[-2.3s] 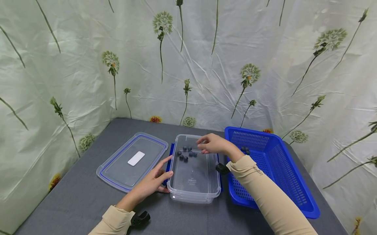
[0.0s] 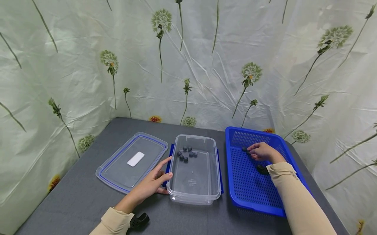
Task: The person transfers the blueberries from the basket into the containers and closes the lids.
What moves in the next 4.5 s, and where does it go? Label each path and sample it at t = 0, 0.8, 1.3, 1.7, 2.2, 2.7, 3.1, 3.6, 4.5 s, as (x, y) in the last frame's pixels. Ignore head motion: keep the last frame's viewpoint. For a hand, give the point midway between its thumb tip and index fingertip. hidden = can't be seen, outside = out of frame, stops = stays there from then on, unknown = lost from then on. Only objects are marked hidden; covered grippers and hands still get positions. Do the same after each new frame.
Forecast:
blueberry: (248, 152) (248, 151) (244, 148) (239, 143) (227, 139) (214, 141) (204, 144) (196, 148) (192, 151)
right hand: (249, 153) (249, 154) (245, 150) (239, 145) (227, 141) (213, 141) (203, 144) (195, 148) (191, 153)

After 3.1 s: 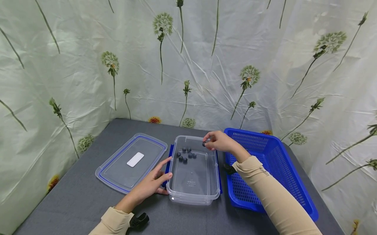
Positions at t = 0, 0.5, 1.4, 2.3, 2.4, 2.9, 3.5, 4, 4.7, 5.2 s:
blueberry: (204, 144) (196, 149) stops
right hand: (202, 145) (195, 148) (190, 154) (214, 138) (217, 138) (235, 139) (244, 149) (243, 151) stops

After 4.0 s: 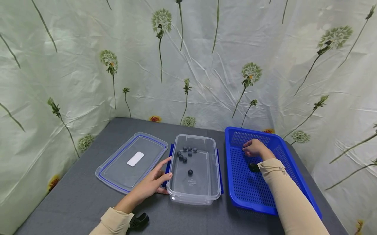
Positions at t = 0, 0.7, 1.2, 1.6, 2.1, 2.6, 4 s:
blueberry: (243, 149) (243, 150) (242, 149) (240, 149) (241, 150) (241, 149) (224, 140)
right hand: (244, 150) (243, 151) (243, 151) (241, 151) (241, 150) (242, 150) (223, 142)

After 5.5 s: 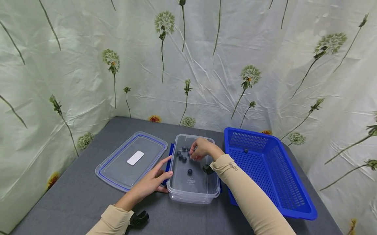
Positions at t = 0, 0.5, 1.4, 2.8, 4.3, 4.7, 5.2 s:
blueberry: (246, 151) (246, 151) (246, 151) (246, 151) (245, 150) (244, 150) (242, 143)
right hand: (189, 158) (189, 153) (212, 136) (246, 150) (246, 153) (245, 153) (242, 146)

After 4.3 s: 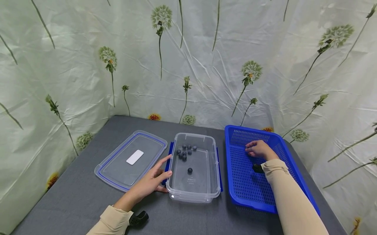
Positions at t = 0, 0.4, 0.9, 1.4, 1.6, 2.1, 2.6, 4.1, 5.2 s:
blueberry: (246, 148) (245, 148) (243, 142) (241, 138) (240, 137) (234, 134) (221, 134) (192, 148) hidden
left hand: (170, 165) (170, 165) (170, 165) (170, 165) (170, 165) (169, 165) (169, 165) (169, 165) (162, 161)
right hand: (247, 151) (246, 151) (243, 144) (240, 139) (239, 138) (233, 135) (220, 135) (192, 149) (189, 143)

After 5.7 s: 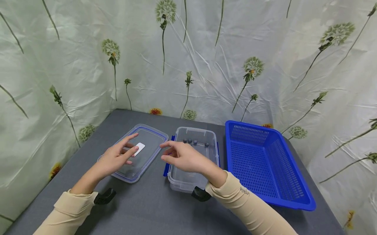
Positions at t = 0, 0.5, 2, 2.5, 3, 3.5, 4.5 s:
clear lid with blue seal: (135, 151) (135, 151) (131, 152) (135, 143) (155, 136) (193, 138) (212, 130)
left hand: (136, 142) (111, 138) (103, 149) (105, 143) (124, 138) (161, 143) (180, 135)
right hand: (157, 153) (131, 172) (141, 164) (146, 156) (176, 151) (220, 153) (235, 135)

